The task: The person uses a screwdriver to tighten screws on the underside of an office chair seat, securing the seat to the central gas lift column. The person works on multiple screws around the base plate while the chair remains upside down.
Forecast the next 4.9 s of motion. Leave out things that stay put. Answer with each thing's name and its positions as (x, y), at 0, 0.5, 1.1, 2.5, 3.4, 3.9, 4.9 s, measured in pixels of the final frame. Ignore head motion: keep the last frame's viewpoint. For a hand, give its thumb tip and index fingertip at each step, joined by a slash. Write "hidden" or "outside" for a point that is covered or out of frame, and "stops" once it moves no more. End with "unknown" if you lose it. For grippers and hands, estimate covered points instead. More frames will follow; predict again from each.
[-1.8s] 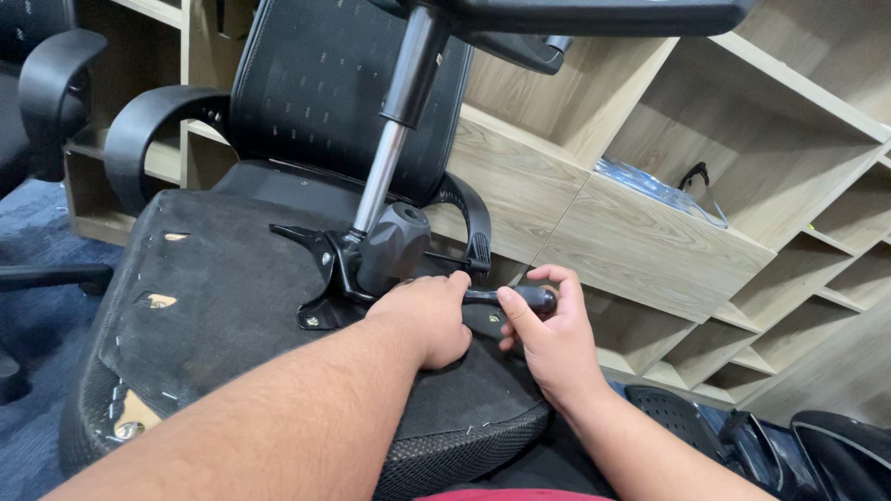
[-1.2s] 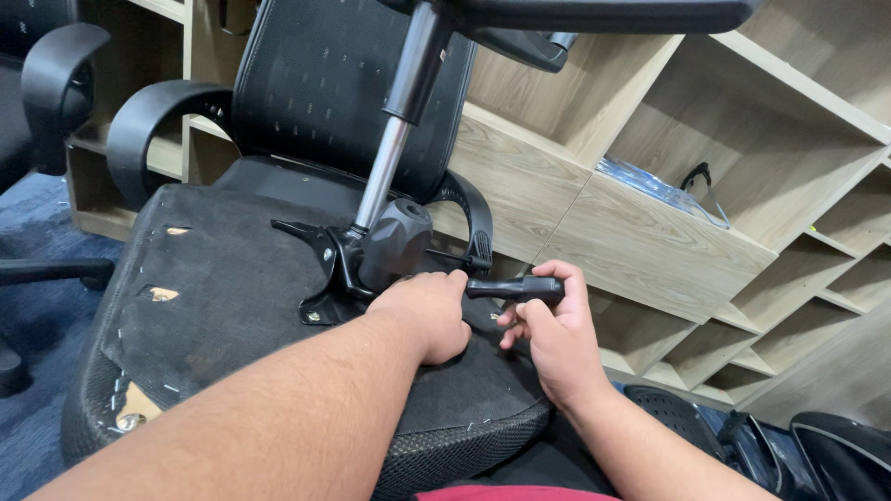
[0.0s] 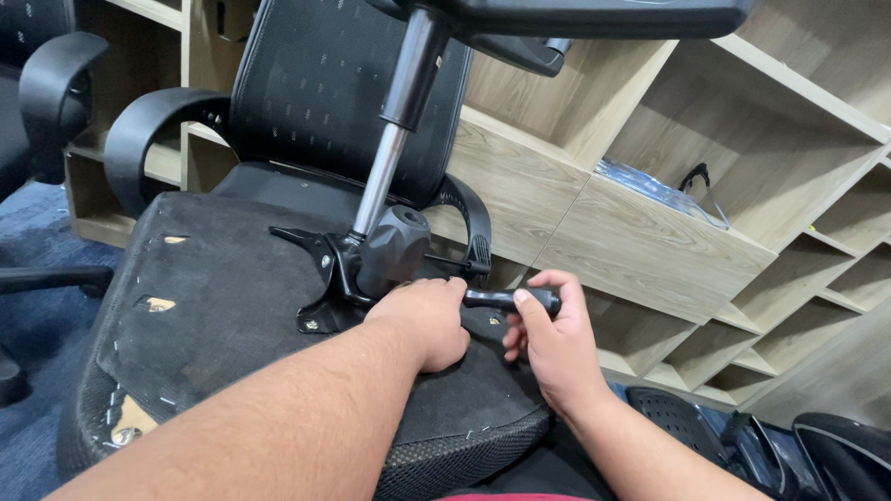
black-handled screwdriver: (500, 299) (498, 299) (501, 297) (501, 298) (497, 300) (501, 297) (520, 289)
left hand: (457, 335)/(450, 301) (458, 335)/(449, 302) (458, 335)/(451, 300) (457, 333)/(452, 301) (456, 332)/(450, 301) (455, 331)/(451, 298) (452, 322)/(457, 262)
right hand: (522, 295)/(530, 283) (516, 293)/(522, 284) (523, 297)/(536, 281) (528, 289)/(528, 285) (521, 287)/(520, 285) (530, 289)/(533, 277) (574, 284)/(565, 291)

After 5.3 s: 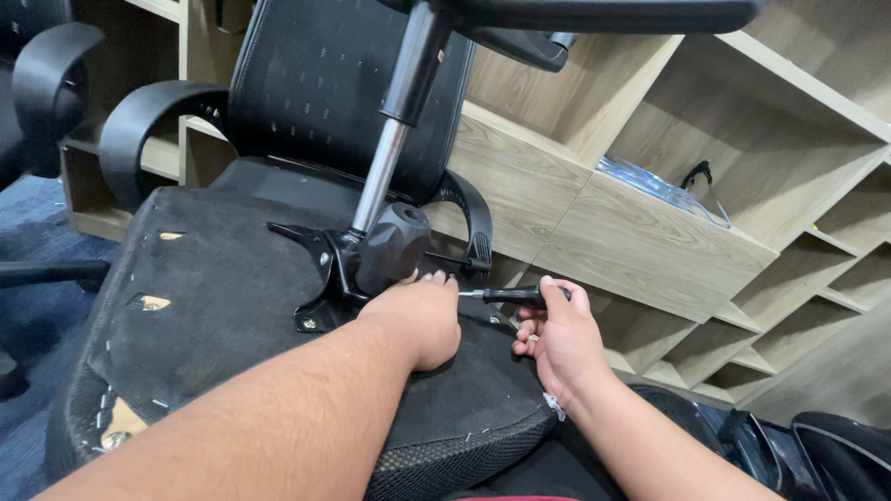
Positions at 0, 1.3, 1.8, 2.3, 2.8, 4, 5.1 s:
left hand: (449, 318)/(451, 277) (446, 334)/(434, 330) (448, 333)/(437, 320) (447, 331)/(442, 311) stops
right hand: (549, 279)/(544, 285) (545, 293)/(552, 281) (545, 297)/(546, 288) (556, 284)/(543, 296) (546, 279)/(537, 289) (546, 285)/(534, 295) (540, 289)/(537, 289)

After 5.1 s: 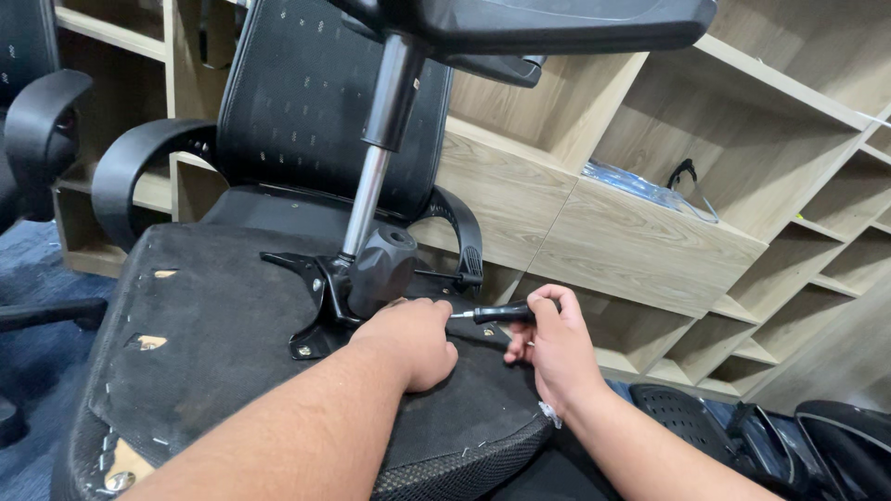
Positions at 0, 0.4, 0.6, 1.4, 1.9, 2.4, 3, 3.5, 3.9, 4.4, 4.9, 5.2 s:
right hand: (533, 294)/(531, 295) (541, 290)/(532, 300) (543, 304)/(535, 297) (537, 301)/(535, 290) (544, 307)/(541, 294) (546, 308)/(539, 297) (537, 282)/(523, 299) (524, 291)/(523, 295) (522, 288)/(521, 299) (525, 290)/(519, 294) (532, 296)/(525, 298) (533, 287)/(520, 298)

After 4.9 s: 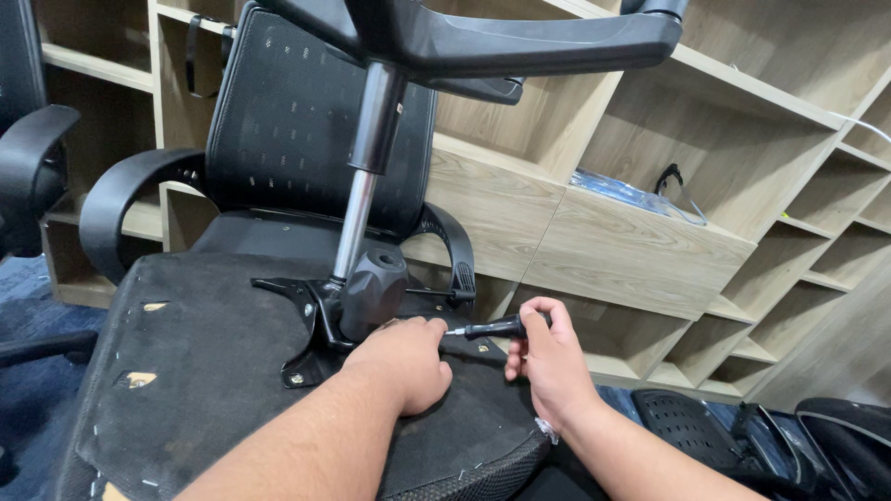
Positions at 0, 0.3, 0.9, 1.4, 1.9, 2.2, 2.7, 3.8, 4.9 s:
right hand: (527, 308)/(520, 310) (527, 299)/(516, 310) (534, 323)/(532, 310) (531, 329)/(535, 310) (533, 317)/(525, 313) (534, 319)/(532, 310) (533, 325)/(534, 312) (517, 316)/(516, 320) (523, 321)/(522, 313)

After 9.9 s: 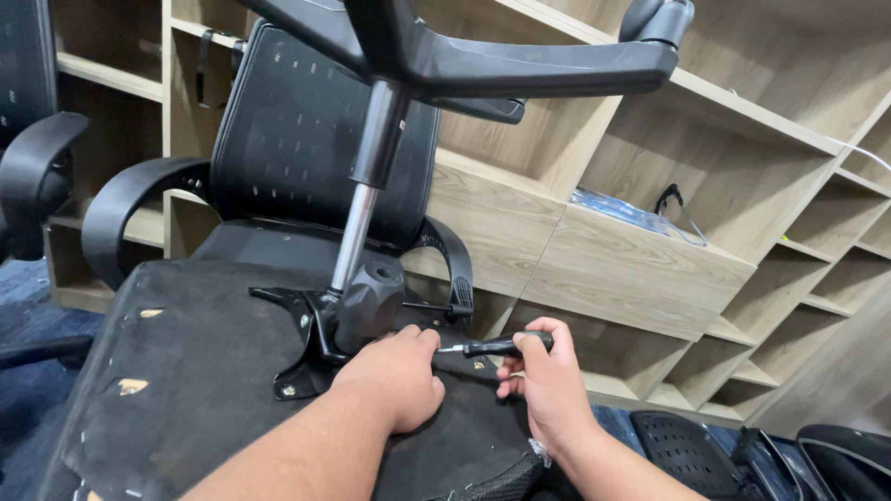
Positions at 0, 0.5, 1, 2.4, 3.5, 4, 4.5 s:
right hand: (521, 334)/(525, 329) (529, 333)/(532, 324) (536, 341)/(538, 328) (522, 319)/(520, 321) (532, 326)/(523, 330) (517, 316)/(515, 321) (526, 324)/(524, 324)

